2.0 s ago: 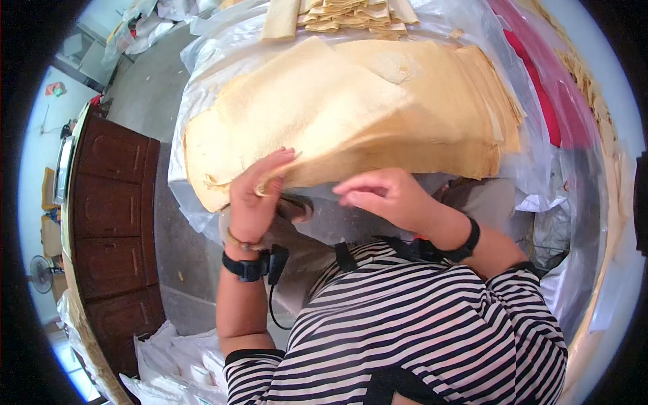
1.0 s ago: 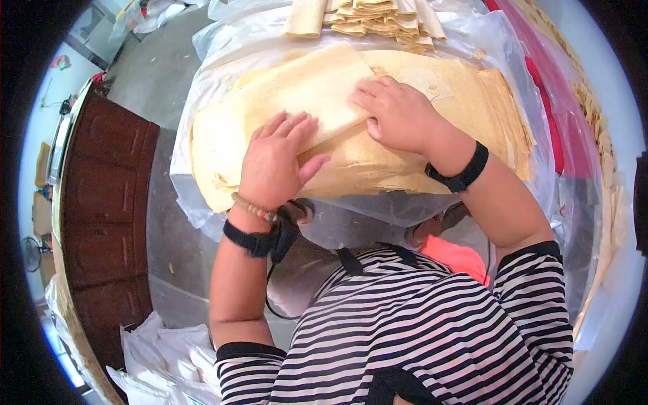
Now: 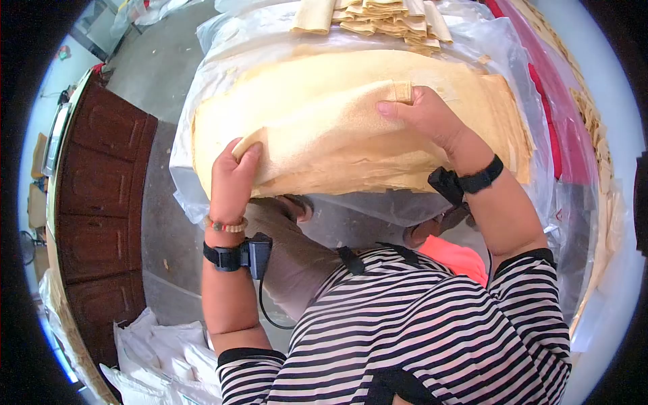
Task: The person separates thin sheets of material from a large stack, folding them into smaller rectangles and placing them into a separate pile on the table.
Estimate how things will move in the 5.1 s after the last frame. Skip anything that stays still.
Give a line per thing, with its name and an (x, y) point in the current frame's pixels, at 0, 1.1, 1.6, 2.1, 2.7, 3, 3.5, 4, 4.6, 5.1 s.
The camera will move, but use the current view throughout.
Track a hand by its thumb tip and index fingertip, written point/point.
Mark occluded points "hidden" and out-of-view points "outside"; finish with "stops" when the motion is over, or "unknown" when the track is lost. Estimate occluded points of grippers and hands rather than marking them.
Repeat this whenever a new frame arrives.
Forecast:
thin pale yellow sheet: (326, 130) (324, 128) outside (329, 6) stops
left hand: (257, 143)/(260, 142) (276, 134)/(272, 118) outside (413, 211)/(419, 203) (357, 263)/(356, 253) (361, 258)/(358, 251) (348, 237)/(346, 232) (363, 235)/(359, 231) (357, 235)/(355, 231) (364, 239)/(360, 237)
right hand: (379, 106)/(377, 105) (376, 187)/(363, 152) (395, 226)/(389, 210) (400, 243)/(386, 231) (392, 251)/(390, 248) (404, 252)/(406, 248) (406, 255)/(408, 248) (399, 233)/(403, 238) (395, 234)/(395, 234) (393, 235)/(388, 237)

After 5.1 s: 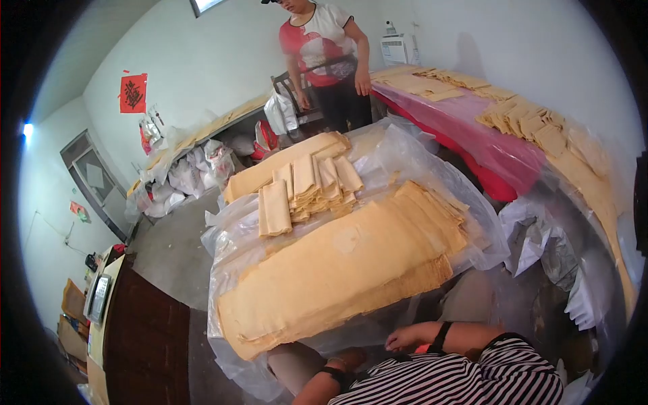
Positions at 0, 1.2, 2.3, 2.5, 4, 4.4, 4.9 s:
right hand: (385, 348)/(385, 351) (547, 81)/(555, 57) (381, 363)/(373, 357) (399, 361)/(397, 358) (386, 345)/(385, 344) (387, 348)/(389, 347) (385, 348)/(384, 344)

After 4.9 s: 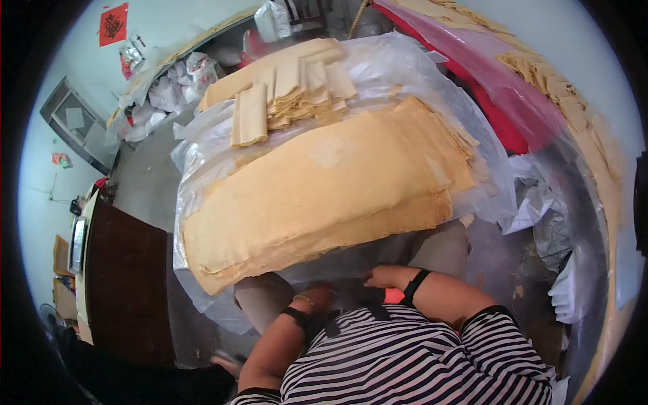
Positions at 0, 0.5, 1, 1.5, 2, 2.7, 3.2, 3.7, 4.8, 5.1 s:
thin pale yellow sheet with a patch: (309, 190) (309, 190) (308, 185) (309, 181) (308, 176) (296, 181) (291, 174) (285, 188) (283, 203) (273, 203)
left hand: (337, 297)/(338, 293) (392, 220)/(401, 195) (401, 197)/(402, 176) (409, 192)/(412, 178) (408, 174)/(403, 172) (388, 156)/(376, 170) (384, 145)/(379, 143) (370, 153)/(370, 147) (253, 261)/(255, 269) (270, 221)/(249, 202)
right hand: (363, 287)/(362, 282) (353, 287)/(353, 283) (356, 281)/(352, 278) (357, 281)/(353, 277) (361, 279)/(356, 275) (406, 199)/(407, 188) (389, 167)/(391, 161) (376, 143)/(373, 131) (301, 198)/(315, 206) (266, 176)/(274, 188)

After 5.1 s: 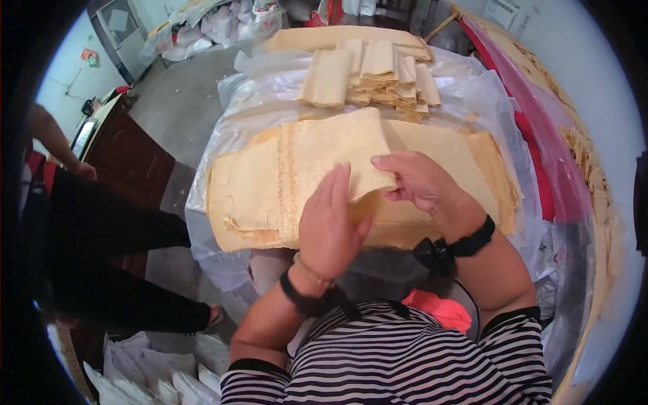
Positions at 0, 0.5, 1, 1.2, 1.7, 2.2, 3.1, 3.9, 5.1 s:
thin pale yellow sheet with a patch: (314, 172) (291, 131) (185, 117) (209, 91) (353, 187) (361, 184) (368, 184) (414, 192) (426, 197)
left hand: (360, 204)/(348, 176) (270, 129)/(274, 129) (140, 105)/(147, 100) (212, 88)/(219, 83) (356, 245)/(350, 218) (277, 235)/(289, 247) (298, 239)/(297, 229) (329, 242)/(348, 211) (369, 243)/(390, 220)
right hand: (375, 156)/(374, 171) (371, 182)/(370, 158) (371, 182)/(369, 159) (376, 170)/(375, 153) (421, 185)/(414, 178) (366, 246)/(366, 203) (366, 250)/(359, 221) (446, 250)/(440, 230) (456, 257)/(450, 239)

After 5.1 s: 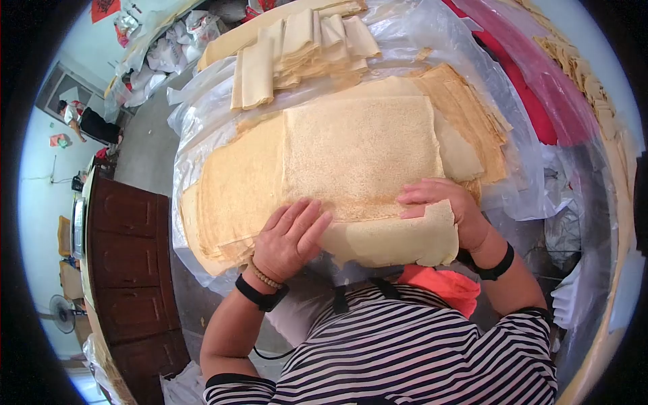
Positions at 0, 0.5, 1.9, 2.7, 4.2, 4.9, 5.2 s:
thin pale yellow sheet with a patch: (362, 174) (369, 158) (364, 171) (380, 186) (345, 163) (347, 167) (346, 151)
left hand: (317, 241)/(327, 214) (321, 172)/(317, 180) (287, 208)/(296, 195) (365, 221)/(365, 177) (281, 179)/(270, 172) (301, 173)/(301, 146) (303, 140)/(300, 140)
right hand: (419, 237)/(405, 216) (414, 165)/(426, 177) (441, 167)/(436, 159) (432, 194)/(427, 185) (391, 141)/(409, 146) (376, 165)/(375, 132) (431, 162)/(434, 135)

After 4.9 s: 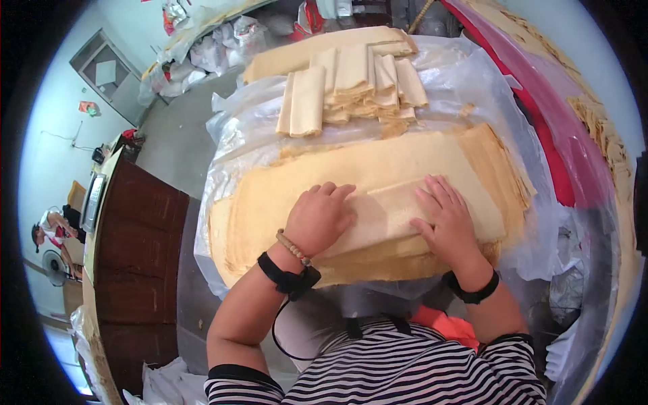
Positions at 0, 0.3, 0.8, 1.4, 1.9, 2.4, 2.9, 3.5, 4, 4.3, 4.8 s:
thin pale yellow sheet with a patch: (383, 213) (384, 197) (314, 90) stops
thin pale yellow sheet: (359, 172) (359, 172) (359, 172) (359, 172) (359, 172) (359, 172) (359, 172) (359, 172) (359, 172) (331, 207) (332, 204)
left hand: (346, 217)/(350, 191) (354, 187)/(351, 185) (320, 126)/(320, 120) (295, 302)/(295, 293) (303, 298)/(300, 294) (307, 292)/(302, 281) (312, 284)/(305, 272) (316, 288)/(311, 277) (247, 296)/(246, 288) (243, 282)/(240, 271) (239, 275)/(233, 262)
right hand: (416, 221)/(420, 190) (465, 227)/(473, 203) (429, 296)/(424, 289) (385, 318)/(384, 312) (393, 303)/(390, 305) (389, 301)/(385, 302) unknown

